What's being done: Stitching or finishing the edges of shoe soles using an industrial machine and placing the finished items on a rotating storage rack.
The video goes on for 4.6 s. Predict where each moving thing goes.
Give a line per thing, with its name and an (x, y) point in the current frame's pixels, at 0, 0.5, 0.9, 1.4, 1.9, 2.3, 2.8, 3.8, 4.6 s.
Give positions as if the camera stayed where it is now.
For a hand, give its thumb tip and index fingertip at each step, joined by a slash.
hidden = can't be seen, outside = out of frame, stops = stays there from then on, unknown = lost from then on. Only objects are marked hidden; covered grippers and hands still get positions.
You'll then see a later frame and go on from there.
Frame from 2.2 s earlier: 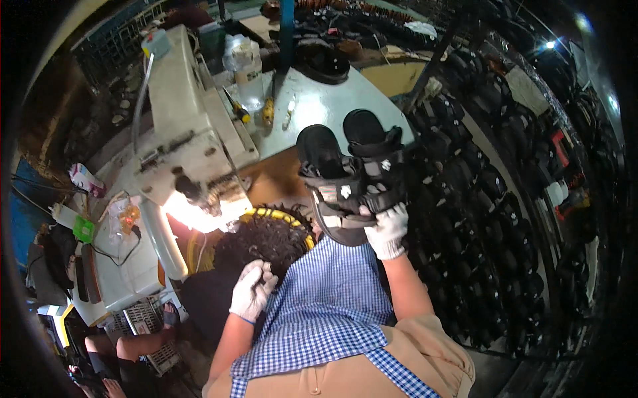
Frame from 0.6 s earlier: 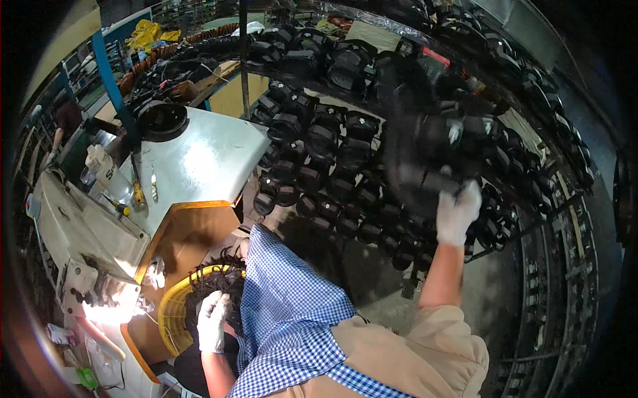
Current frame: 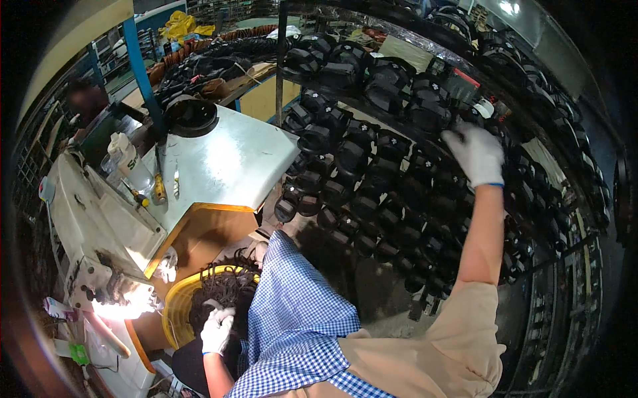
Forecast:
black sandal: (431, 102) (373, 191) (218, 312) (222, 281) (219, 289) (185, 318) (188, 337) (179, 317) (198, 303)
left hand: (229, 320)/(228, 311) (247, 326)/(221, 295) (178, 346)/(182, 318) (207, 323)/(189, 275) (210, 338)/(192, 307) (173, 361)/(156, 332) (178, 384)/(171, 355) (169, 316)/(160, 305) (168, 332)/(167, 318)
right hand: (447, 142)/(462, 127) (394, 239)/(412, 226) (265, 326)/(242, 284) (266, 257)/(255, 226) (258, 264)/(242, 230) (211, 318)/(191, 288) (201, 333)/(175, 316) (205, 300)/(183, 279) (231, 261)/(210, 246)

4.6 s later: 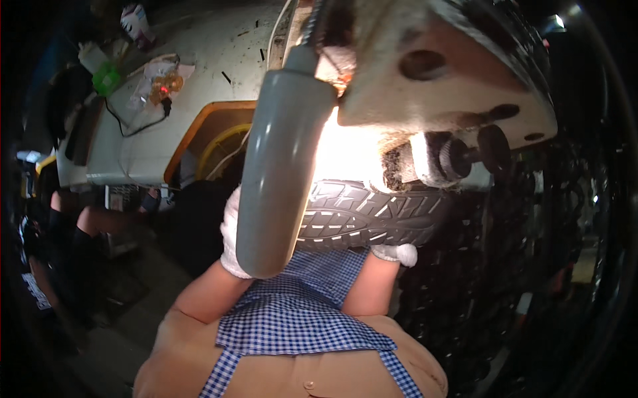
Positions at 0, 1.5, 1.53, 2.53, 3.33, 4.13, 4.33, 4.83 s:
black sandal: (344, 214) (369, 215) (368, 218) (571, 259) hidden hidden hidden hidden
black sandal: hidden hidden hidden (576, 217) (343, 242) (352, 217) (315, 209) (290, 225)
left hand: (267, 198)/(284, 182) (292, 196)/(317, 179) (291, 197)/(318, 182) (326, 220)/(330, 218) (299, 266)/(318, 213) (298, 236)/(304, 179) (238, 226)/(256, 174) (201, 200)/(239, 171)
right hand: (414, 222)/(405, 181) (435, 237)/(437, 210) (435, 241)/(436, 212) (544, 267)/(556, 264) (398, 277)/(393, 242) (403, 246)/(421, 209) (357, 239)/(377, 191) (318, 236)/(312, 178)

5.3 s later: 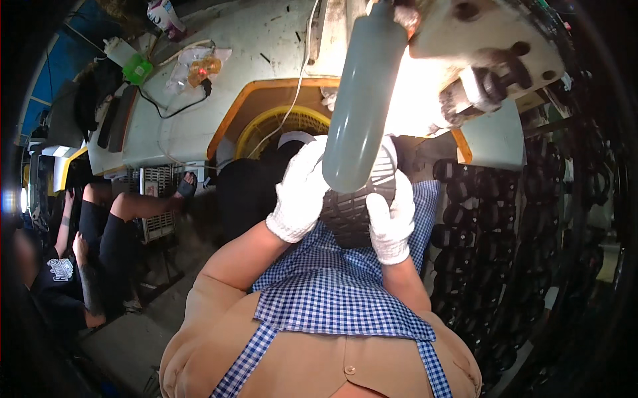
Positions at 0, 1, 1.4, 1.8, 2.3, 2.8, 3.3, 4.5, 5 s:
black sandal: (354, 199) (387, 184) (355, 179) (328, 160) (368, 171) (418, 199) (587, 233) hidden hidden
black sandal: (600, 162) (600, 162) (600, 162) (600, 162) (600, 162) (600, 162) (600, 162) (377, 215) (421, 187)
left hand: (332, 165)/(336, 144) (312, 152)/(323, 139) (284, 129)/(289, 120) (213, 123)/(235, 120) (375, 183)/(366, 134) (361, 182)/(370, 158) (346, 176)/(344, 170) (307, 225)/(339, 166) (376, 211)/(397, 151)
right hand: (369, 191)/(392, 163) (490, 187)/(460, 136) (417, 193)/(406, 151) (315, 187)/(322, 152) (374, 189)/(374, 139) (472, 232)/(467, 202) (591, 247)/(602, 248) (419, 257)/(427, 200) (466, 216)/(470, 173)

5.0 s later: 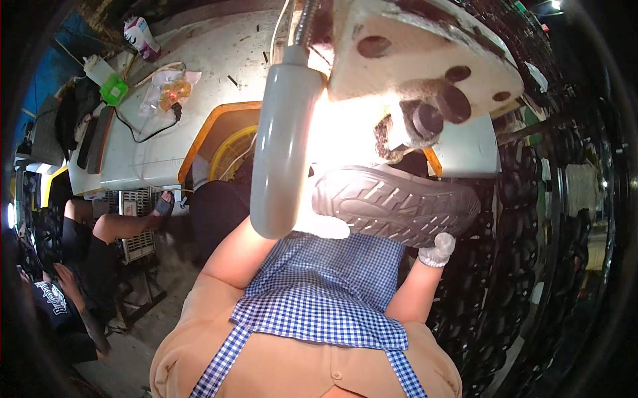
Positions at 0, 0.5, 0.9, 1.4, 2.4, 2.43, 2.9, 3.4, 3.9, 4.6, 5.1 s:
black sandal: (391, 204) (337, 198) (271, 197) (316, 217) (296, 189) (291, 187) (362, 198) (289, 192) (338, 196) (450, 228) (580, 187)
left hand: (340, 234)/(361, 172) (263, 220)/(277, 161) (212, 221)/(227, 177) (297, 200)/(300, 173) (310, 190)/(303, 163) (309, 190)/(303, 164) (280, 194)/(287, 174) (198, 177)/(216, 161) (337, 209)/(330, 163) (299, 228)/(313, 212) (319, 207)/(323, 205)
right hand: (436, 232)/(440, 188) (383, 228)/(385, 176) (302, 222)/(303, 175) (332, 222)/(320, 179) (351, 193)/(337, 159) (360, 191)/(347, 157) (422, 206)/(421, 177) (295, 221)/(298, 183) (338, 214)/(344, 164) (491, 252)/(496, 229) (554, 184)/(566, 183)

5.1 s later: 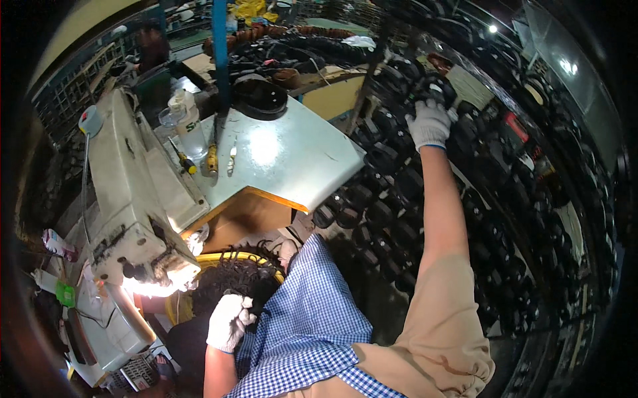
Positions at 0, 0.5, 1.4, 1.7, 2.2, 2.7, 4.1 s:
black sandal: (436, 94) (405, 96) hidden hidden hidden hidden hidden
black sandal: (397, 80) (337, 168) (272, 267) (268, 278) (202, 313) (216, 321) (251, 287)
left hand: (234, 304)/(237, 300) (238, 295)/(252, 275) (256, 316)/(227, 267) (230, 322)/(220, 286) (183, 354)/(175, 320) (202, 311)/(197, 286) (193, 319)/(183, 304)
right hand: (411, 118)/(422, 104) (344, 195)/(353, 168) (334, 261)/(316, 236) (325, 272)/(317, 237) (241, 310)/(227, 272) (215, 319)/(200, 304) (267, 241)/(246, 227)

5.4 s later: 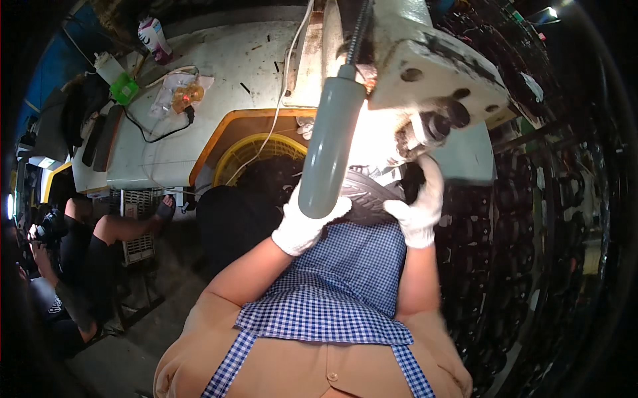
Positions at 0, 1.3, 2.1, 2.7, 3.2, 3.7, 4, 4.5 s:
black sandal: (364, 197) (568, 157) hidden hidden hidden hidden hidden hidden
black sandal: hidden hidden (365, 228) (390, 209) (316, 202) (312, 222) (326, 224) (361, 204)
left hand: (344, 209)/(334, 174) (322, 199)/(321, 195) (299, 223)/(327, 191) (336, 234)/(346, 182) (257, 217)/(279, 166) (271, 197)/(294, 174) (304, 192)/(311, 174) (327, 194)/(321, 168)

